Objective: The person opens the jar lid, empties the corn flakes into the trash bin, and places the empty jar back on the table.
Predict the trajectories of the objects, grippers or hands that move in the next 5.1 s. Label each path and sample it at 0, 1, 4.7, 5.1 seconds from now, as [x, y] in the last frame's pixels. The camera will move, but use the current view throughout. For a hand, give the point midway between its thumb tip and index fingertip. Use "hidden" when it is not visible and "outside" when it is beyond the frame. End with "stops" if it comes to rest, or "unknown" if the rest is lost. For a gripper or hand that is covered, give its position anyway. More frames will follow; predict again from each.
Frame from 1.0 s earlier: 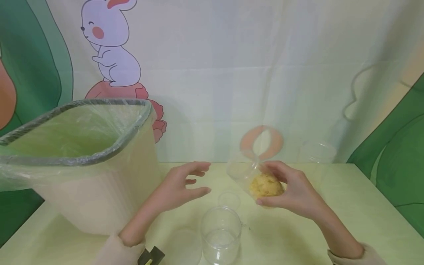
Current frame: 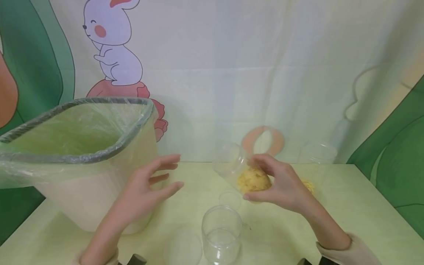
small clear plastic jar: [241, 170] [226, 158] [165, 117] [160, 116]
portion of yellow corn flakes: [254, 181] [238, 170] [182, 126] [176, 124]
left hand: [184, 168] [143, 162] unknown
right hand: [244, 174] [230, 166] [176, 124] [171, 122]

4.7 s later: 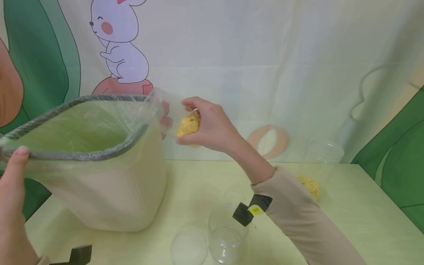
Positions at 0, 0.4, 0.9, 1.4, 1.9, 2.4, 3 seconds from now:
small clear plastic jar: [172, 116] [168, 114] [161, 112] [156, 108] [147, 103] [138, 100] [132, 101]
portion of yellow corn flakes: [189, 124] [183, 122] [178, 120] [175, 115] [161, 113] [153, 112] [145, 112]
right hand: [183, 123] [178, 120] [174, 119] [172, 111] [165, 110] [160, 106] [157, 106]

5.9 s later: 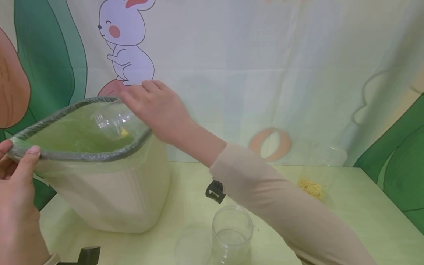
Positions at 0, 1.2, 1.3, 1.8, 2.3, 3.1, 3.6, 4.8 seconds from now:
small clear plastic jar: [122, 118] [132, 110] [133, 111] [143, 109] [149, 109] [169, 110] [187, 111] [228, 119]
right hand: [144, 102] [155, 97] [156, 98] [167, 112] [173, 112] [191, 115] [203, 117] [238, 130]

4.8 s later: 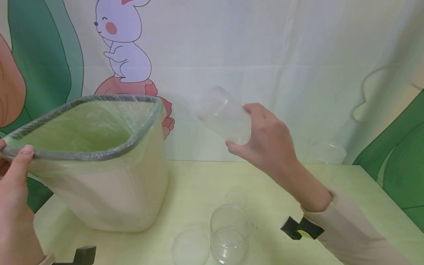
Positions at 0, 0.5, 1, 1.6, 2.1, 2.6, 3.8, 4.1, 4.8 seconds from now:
small clear plastic jar: [225, 116] [240, 128] [248, 138] [259, 150] [261, 156] [263, 162] [266, 172] [266, 175] [265, 180]
right hand: [235, 127] [246, 138] [251, 146] [257, 153] [259, 163] [260, 168] [260, 172] [260, 174] [259, 178]

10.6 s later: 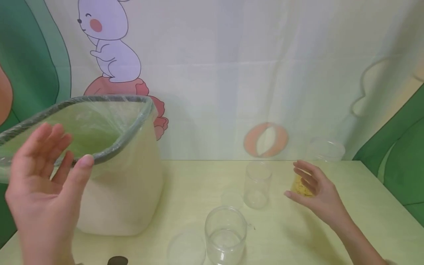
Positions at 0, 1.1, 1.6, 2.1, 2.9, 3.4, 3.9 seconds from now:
right hand: [285, 173] [326, 159] [341, 155] [346, 154] [332, 162] [320, 168] [312, 173]

